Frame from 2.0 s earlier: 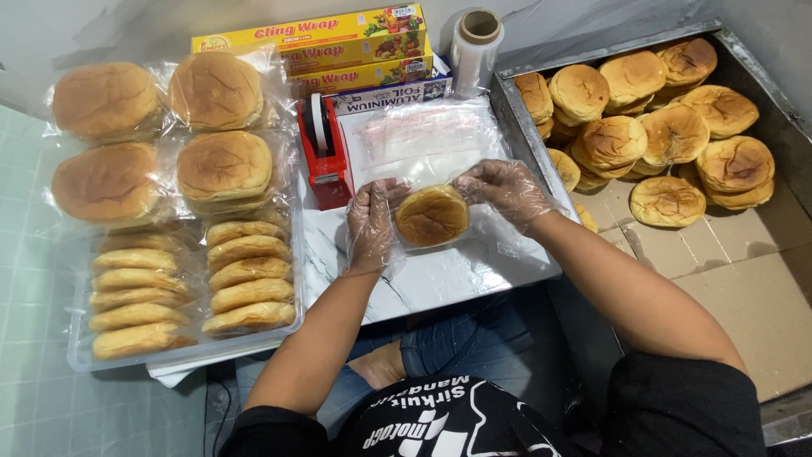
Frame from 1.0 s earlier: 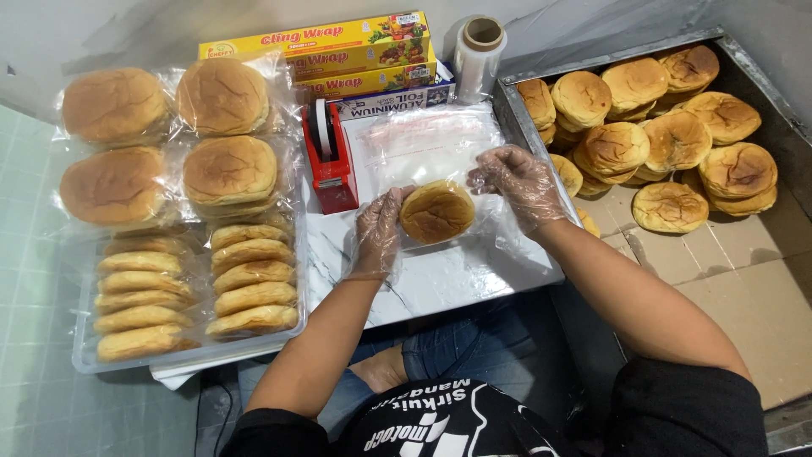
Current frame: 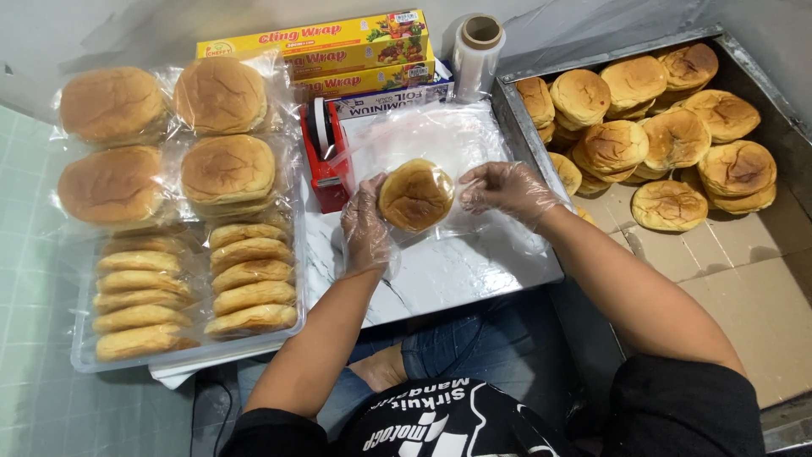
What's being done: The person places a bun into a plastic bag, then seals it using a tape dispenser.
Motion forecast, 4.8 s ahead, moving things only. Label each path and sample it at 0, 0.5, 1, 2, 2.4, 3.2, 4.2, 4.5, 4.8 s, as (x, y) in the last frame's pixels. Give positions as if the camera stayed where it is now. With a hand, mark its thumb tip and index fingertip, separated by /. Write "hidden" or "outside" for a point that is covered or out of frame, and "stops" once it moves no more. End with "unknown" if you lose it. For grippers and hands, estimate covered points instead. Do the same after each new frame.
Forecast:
bun in clear plastic bag: (416, 196) (416, 195) (416, 196) (444, 221) (438, 212) (471, 174) (425, 214) stops
left hand: (366, 179)/(383, 171) (368, 178)/(385, 170) (366, 178)/(382, 172) (406, 185)/(424, 189) (396, 184)/(415, 182) (422, 202)/(420, 210) (363, 186)/(394, 193) (371, 186)/(398, 195) (374, 184)/(401, 193)
right hand: (462, 200)/(463, 181) (460, 187)/(460, 179) (464, 184)/(461, 164) (500, 137)/(498, 141) (467, 172)/(470, 173) (519, 130)/(528, 141) (486, 149)/(491, 161) (453, 182)/(451, 178) (459, 172)/(461, 190)

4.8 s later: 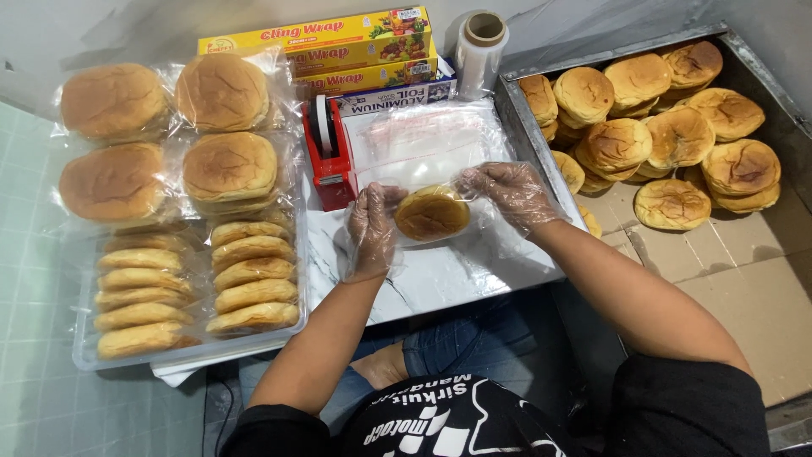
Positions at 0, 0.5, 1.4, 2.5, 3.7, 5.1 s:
bun in clear plastic bag: (431, 213) (442, 207) (436, 194) (440, 207) (433, 202) (410, 194)
left hand: (375, 182)/(402, 191) (400, 184)/(407, 190) (393, 182)/(408, 188) (397, 190)/(393, 210) (424, 206)/(428, 172) (411, 190)/(412, 181)
right hand: (460, 170)/(463, 188) (470, 156)/(471, 171) (466, 171)/(470, 177) (490, 173)/(496, 166) (437, 198)/(449, 169) (452, 232)/(441, 200)

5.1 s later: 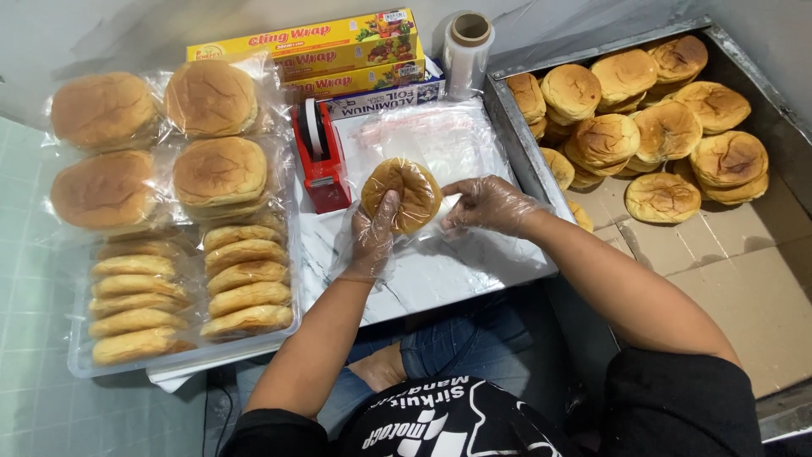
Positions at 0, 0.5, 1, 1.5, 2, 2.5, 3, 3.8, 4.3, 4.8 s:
bun in clear plastic bag: (401, 196) (402, 196) (413, 202) (427, 219) (432, 224) (419, 211) (399, 199) (330, 278) outside (61, 100)
left hand: (402, 191)/(403, 182) (393, 191)/(398, 176) (399, 200)/(409, 179) (435, 210)/(432, 201) (441, 217)/(438, 209) (419, 199)/(421, 182) (392, 191)/(390, 176) (284, 285)/(331, 307) outside/(15, 184) (48, 87)/(73, 106)
right hand: (444, 232)/(432, 201) (427, 242)/(420, 198) (432, 216)/(434, 162) (431, 182)/(428, 180) (470, 151)/(460, 135) (448, 177)/(457, 133) (426, 241)/(420, 216) (446, 194)/(436, 176) (447, 185)/(439, 171) (449, 186)/(440, 173)

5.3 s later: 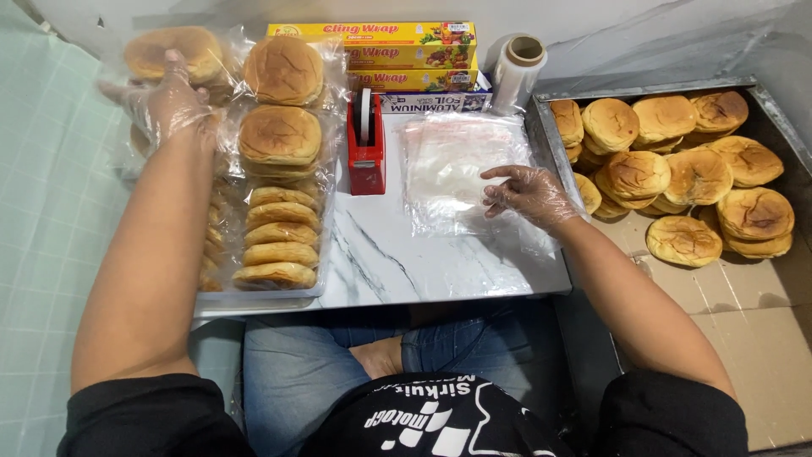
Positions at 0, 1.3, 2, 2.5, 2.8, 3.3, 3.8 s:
left hand: (172, 53)/(97, 89) (372, 223)/(358, 203) (466, 207)/(464, 189) (463, 206)/(464, 189) (461, 189)/(464, 182) (457, 176)/(455, 169) (453, 183)/(464, 183)
right hand: (488, 192)/(482, 179) (487, 194)/(485, 181) (490, 197)/(487, 187) (501, 189)/(496, 186) (499, 169)/(496, 165) (504, 165)/(506, 155) (502, 177)/(507, 171)

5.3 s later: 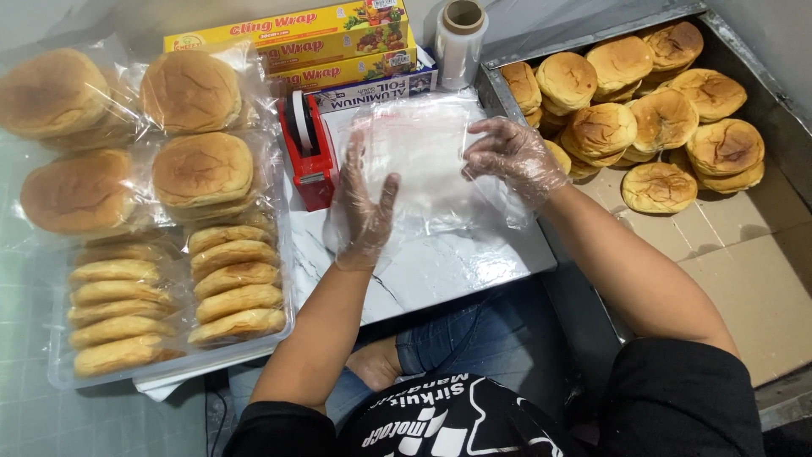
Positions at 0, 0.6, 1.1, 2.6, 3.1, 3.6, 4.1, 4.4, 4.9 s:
empty clear plastic bag: (425, 171) (434, 195) (437, 197) (435, 228) (429, 175) (439, 171) (429, 176) stops
left hand: (401, 170)/(363, 132) (422, 182)/(421, 174) (408, 178)/(409, 174) (433, 190)/(429, 186) (413, 174)/(377, 143) (412, 174)/(411, 156) (378, 162)/(381, 157) (401, 169)/(403, 163) (372, 162)/(388, 153)
right hand: (471, 161)/(471, 127) (456, 175)/(459, 156) (457, 175)/(459, 166) (469, 222)/(447, 226) (473, 148)/(473, 140) (468, 162)/(460, 155) (476, 148)/(445, 150) (470, 128)/(442, 138) (521, 118)/(459, 123)

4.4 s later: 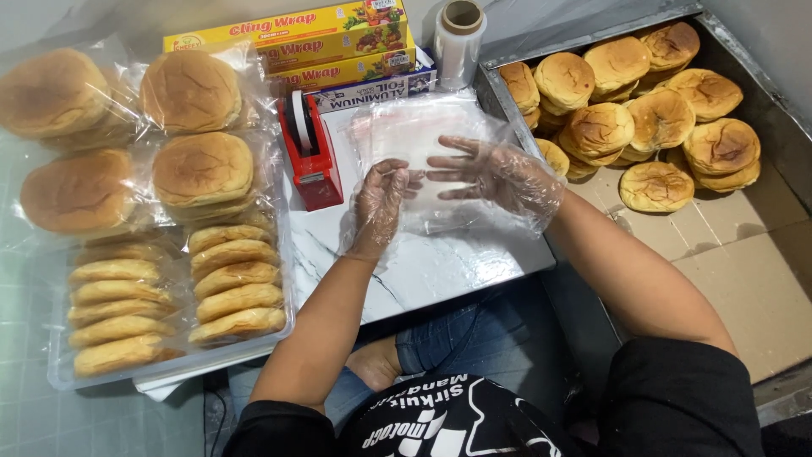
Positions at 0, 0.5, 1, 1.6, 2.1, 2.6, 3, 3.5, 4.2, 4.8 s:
empty clear plastic bag: (434, 175) (432, 175) (451, 186) (444, 182) (428, 186) (442, 263) (450, 261) (456, 249) (446, 251) (446, 250)
left hand: (400, 168)/(403, 162) (372, 161)/(387, 152) (412, 177)/(424, 163) (392, 167)/(417, 162) (388, 169)/(380, 144) (404, 177)/(426, 161) (437, 206)/(436, 199) (426, 206)/(433, 209) stops
right hand: (469, 127)/(441, 138) (520, 118)/(458, 123) (464, 184)/(438, 139) (480, 134)/(448, 126) (458, 168)/(443, 175) (464, 217)/(460, 225) (456, 217)/(455, 223) (493, 149)/(488, 157) (776, 152)/(782, 167) (691, 175)/(715, 160)

